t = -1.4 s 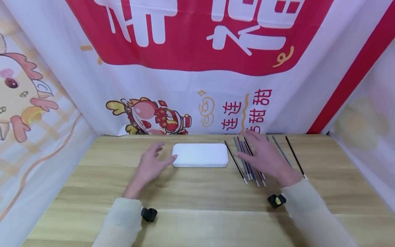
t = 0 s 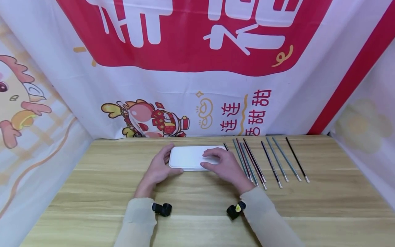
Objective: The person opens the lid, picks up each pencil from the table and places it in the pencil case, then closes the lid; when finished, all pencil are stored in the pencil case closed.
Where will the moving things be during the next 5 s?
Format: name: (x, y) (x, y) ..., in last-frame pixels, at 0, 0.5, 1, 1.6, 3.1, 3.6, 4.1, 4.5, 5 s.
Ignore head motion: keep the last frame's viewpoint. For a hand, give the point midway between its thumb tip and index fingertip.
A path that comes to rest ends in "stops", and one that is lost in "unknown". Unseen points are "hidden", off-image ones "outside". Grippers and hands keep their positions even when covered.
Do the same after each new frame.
right hand: (198, 159) (196, 156) (194, 162) (192, 162) (190, 160) (201, 160) (213, 156) (213, 138) (214, 131)

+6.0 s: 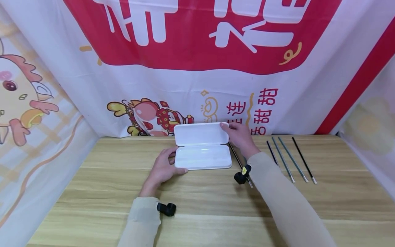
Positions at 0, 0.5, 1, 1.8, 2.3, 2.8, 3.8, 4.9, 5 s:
right hand: (220, 125) (220, 125) (230, 123) (259, 143) (290, 160) (314, 166) (311, 171) (308, 174) (310, 175)

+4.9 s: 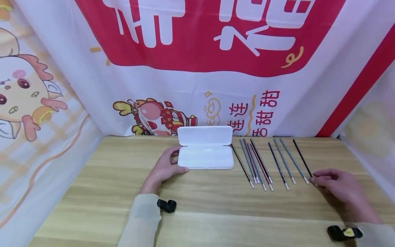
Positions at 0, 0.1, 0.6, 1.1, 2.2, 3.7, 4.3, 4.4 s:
black pencil: (304, 162) (304, 162) (304, 162) (306, 163) (307, 160) (246, 140) (220, 145) (216, 146)
right hand: (309, 175) (311, 176) (309, 177) (310, 179) (315, 175) (263, 155) (240, 152) (236, 151)

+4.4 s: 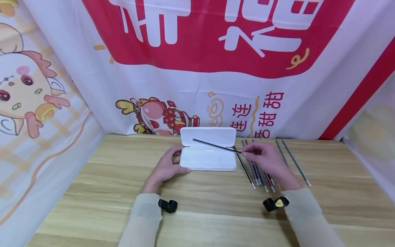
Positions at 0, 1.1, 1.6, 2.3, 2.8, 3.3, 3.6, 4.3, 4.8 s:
black pencil: (219, 147) (209, 155) stops
right hand: (239, 152) (226, 152) (224, 154) (224, 155) (224, 155) (224, 155) (225, 152) (250, 155) (275, 163)

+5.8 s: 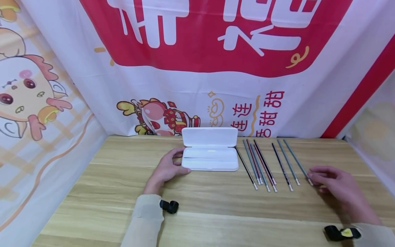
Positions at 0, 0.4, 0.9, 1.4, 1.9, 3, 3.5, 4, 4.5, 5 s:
teal pencil: (297, 162) (297, 161) (297, 161) (296, 161) (293, 159) (294, 156) (290, 148) (278, 148) (266, 155) (244, 156)
right hand: (303, 172) (304, 172) (302, 174) (303, 175) (304, 176) (304, 173) (303, 167) (294, 166) (283, 170) (264, 165)

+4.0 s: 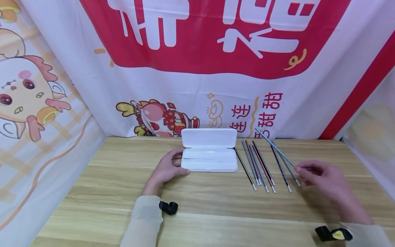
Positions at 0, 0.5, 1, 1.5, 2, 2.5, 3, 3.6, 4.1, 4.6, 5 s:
teal pencil: (277, 149) (266, 155) (244, 157) (228, 152) (215, 155) (211, 157) stops
right hand: (292, 167) (282, 171) (263, 166) (245, 156) (233, 154) (229, 154) (225, 156) (224, 156) (224, 156) (227, 151) (236, 153)

